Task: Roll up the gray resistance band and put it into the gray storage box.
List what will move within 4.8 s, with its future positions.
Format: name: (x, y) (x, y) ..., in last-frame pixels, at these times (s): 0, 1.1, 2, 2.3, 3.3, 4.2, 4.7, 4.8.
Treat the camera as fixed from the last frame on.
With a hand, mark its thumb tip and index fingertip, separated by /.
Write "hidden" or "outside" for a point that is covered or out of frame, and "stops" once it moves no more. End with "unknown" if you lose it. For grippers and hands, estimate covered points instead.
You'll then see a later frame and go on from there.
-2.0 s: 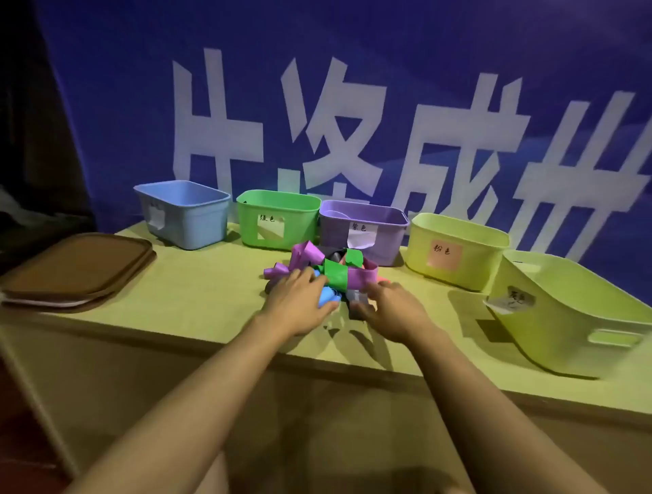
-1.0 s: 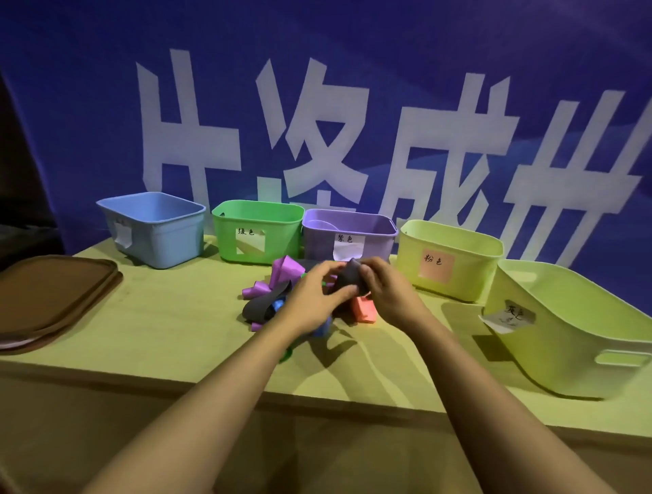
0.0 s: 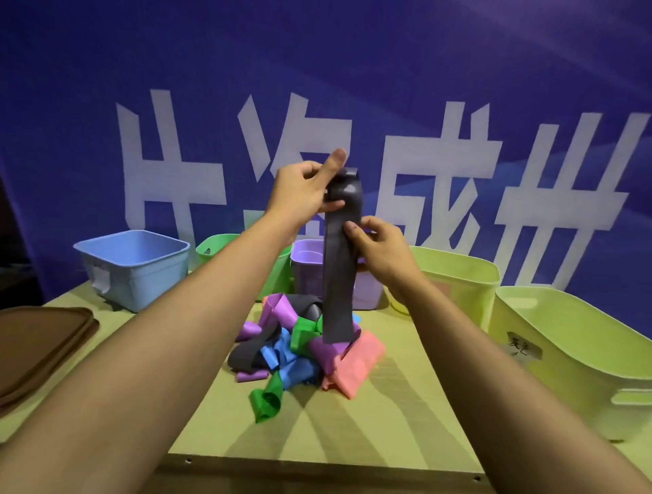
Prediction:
gray resistance band: (340, 257) (348, 288) (352, 360) (352, 362) (352, 365) (353, 363) stops
left hand: (341, 153)/(339, 179) (346, 206)/(344, 204) (351, 294)/(352, 286) (350, 297)/(353, 290) (347, 297)/(350, 285) (357, 321)/(352, 293) (345, 308)/(346, 293) (343, 308)/(347, 292)
right hand: (349, 224)/(344, 233) (337, 330)/(341, 330) (359, 317)/(368, 302) (359, 290)/(354, 292) (360, 290)/(355, 287) (360, 292)/(358, 292) (354, 303)/(354, 291) (354, 305)/(353, 292)

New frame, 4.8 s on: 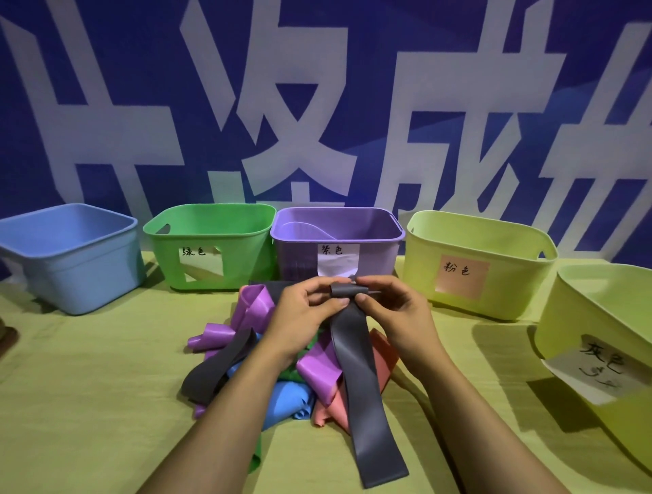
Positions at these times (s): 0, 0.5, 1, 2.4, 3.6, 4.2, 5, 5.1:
gray resistance band: (360, 379) (361, 381) (362, 380) (367, 366) (360, 356) (361, 352) (356, 345) (354, 343)
left hand: (344, 304)/(348, 282) (349, 296)/(352, 284) (350, 299)/(350, 284) (353, 307)/(354, 284) (354, 299)/(350, 288) (362, 308)/(356, 293) (349, 282)/(353, 294) (347, 278)/(352, 293)
right hand: (359, 300)/(357, 283) (359, 305)/(356, 286) (369, 280)/(361, 298) (361, 296)/(358, 285) (367, 282)/(362, 300) (367, 282)/(363, 298) (353, 297)/(357, 286) (353, 299)/(356, 287)

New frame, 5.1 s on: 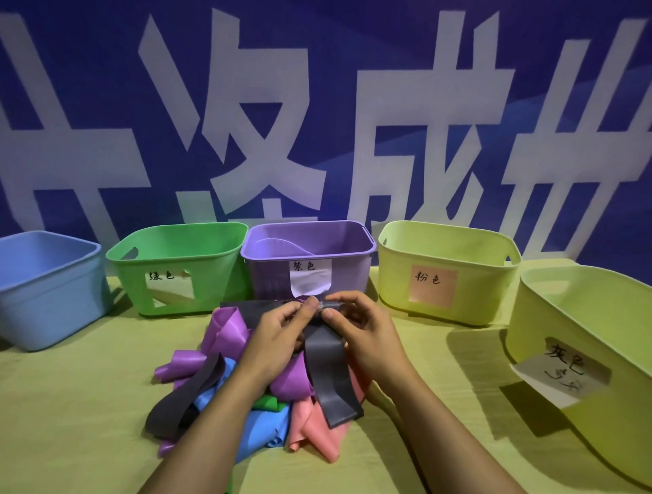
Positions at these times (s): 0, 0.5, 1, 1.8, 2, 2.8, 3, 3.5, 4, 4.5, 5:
gray resistance band: (327, 362) (330, 361) (331, 354) (332, 343) (332, 342) (326, 332) (325, 328) (328, 320) (320, 317) (320, 311) (326, 302)
left hand: (316, 296)/(324, 309) (323, 315)/(326, 313) (326, 319)/(323, 304) (319, 309)/(322, 308) (322, 316)/(322, 307) (319, 298)/(326, 311) (322, 307)/(326, 308) (327, 322)/(324, 305) (316, 303)/(323, 311) (326, 323)/(324, 304) (317, 309)/(312, 295)
right hand: (324, 316)/(327, 304) (333, 300)/(325, 317) (329, 303)/(327, 320) (341, 286)/(342, 319) (337, 290)/(339, 331) (329, 311)/(328, 306) (330, 307)/(327, 302) (336, 299)/(332, 319) (324, 309)/(326, 307) (333, 302)/(329, 322) (327, 313)/(328, 300)

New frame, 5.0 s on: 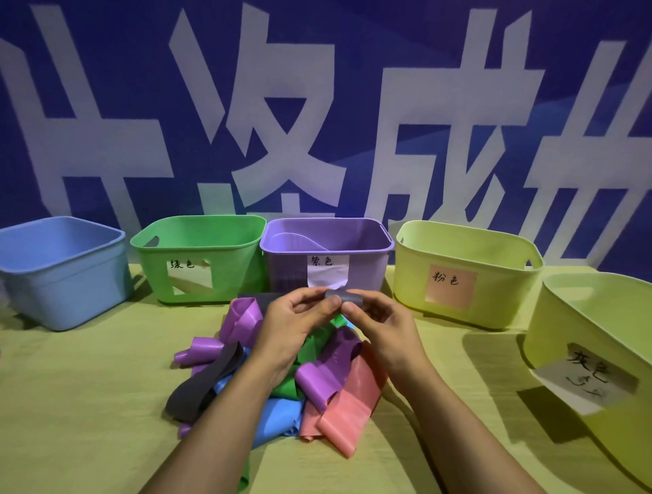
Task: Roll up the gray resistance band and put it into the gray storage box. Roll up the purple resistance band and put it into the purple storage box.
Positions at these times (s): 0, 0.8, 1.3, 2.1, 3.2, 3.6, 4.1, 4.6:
gray resistance band: (344, 297) (350, 311) (439, 270) hidden hidden hidden hidden hidden
purple resistance band: (326, 371) (326, 371) (326, 371) (326, 371) (326, 371) (332, 364) (328, 323) (335, 289)
left hand: (336, 303)/(330, 290) (337, 311)/(342, 283) (387, 289)/(392, 272) (517, 296)/(510, 284) (314, 322)/(315, 310) (332, 402)/(318, 357) (280, 318)/(294, 320) (280, 206)/(276, 203)
right hand: (345, 308)/(346, 296) (350, 313)/(337, 317) (436, 272)/(434, 256) (582, 341)/(607, 349) (380, 322)/(389, 324) (355, 319)/(362, 337) (364, 287)/(375, 318) (361, 285)/(356, 318)

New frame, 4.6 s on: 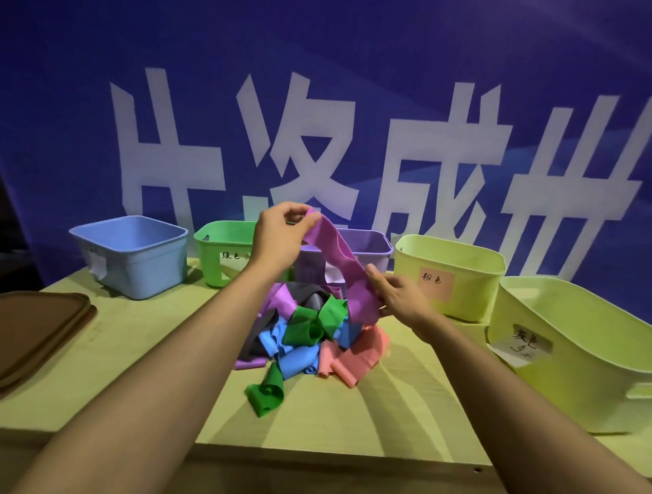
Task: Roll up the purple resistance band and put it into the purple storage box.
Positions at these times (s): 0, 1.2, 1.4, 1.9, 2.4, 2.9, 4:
purple resistance band: (348, 266) (345, 269) (346, 268) (336, 279) (342, 317) (356, 327) (356, 344)
left hand: (315, 213)/(312, 211) (338, 170)/(334, 174) (330, 172)/(327, 180) (301, 185)/(302, 194) (338, 220)/(336, 223) (358, 242)/(358, 239) (349, 281)/(351, 273)
right hand: (365, 268)/(361, 292) (360, 310)/(360, 317) (362, 315)/(363, 318) (360, 331)/(361, 332) (349, 391)/(354, 366) (348, 407)/(372, 359) (366, 276)/(363, 275)

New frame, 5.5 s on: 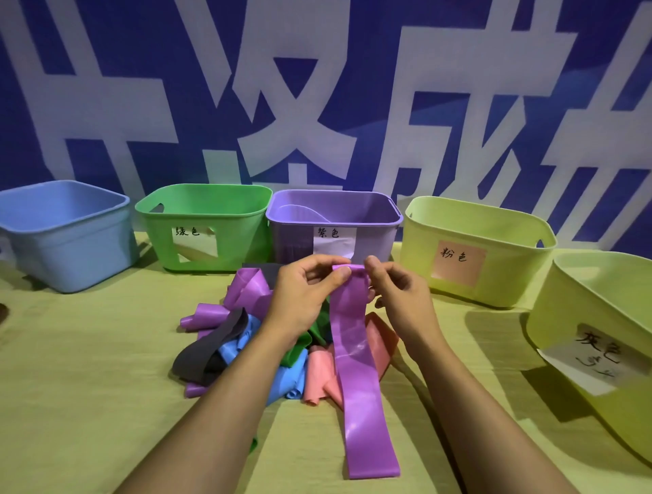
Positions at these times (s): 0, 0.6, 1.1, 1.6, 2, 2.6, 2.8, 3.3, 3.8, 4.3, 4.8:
purple resistance band: (356, 369) (357, 369) (355, 370) (355, 367) (358, 361) (361, 363) (361, 365) (362, 360) (361, 353) stops
left hand: (346, 272)/(347, 262) (355, 294)/(348, 261) (352, 289)/(345, 272) (347, 276)/(347, 271) (341, 273)/(340, 266) (349, 285)/(347, 269) (351, 288)/(350, 273) (351, 276)/(344, 264) (350, 292)/(347, 272) stops
right hand: (369, 260)/(361, 276) (364, 268)/(361, 275) (358, 278)/(358, 273) (358, 279)/(357, 269) (349, 289)/(351, 291) (356, 278)/(350, 285) (360, 270)/(352, 285) (357, 278)/(353, 280) (359, 279)/(355, 274) (359, 278)/(356, 275) (357, 283)/(356, 273)

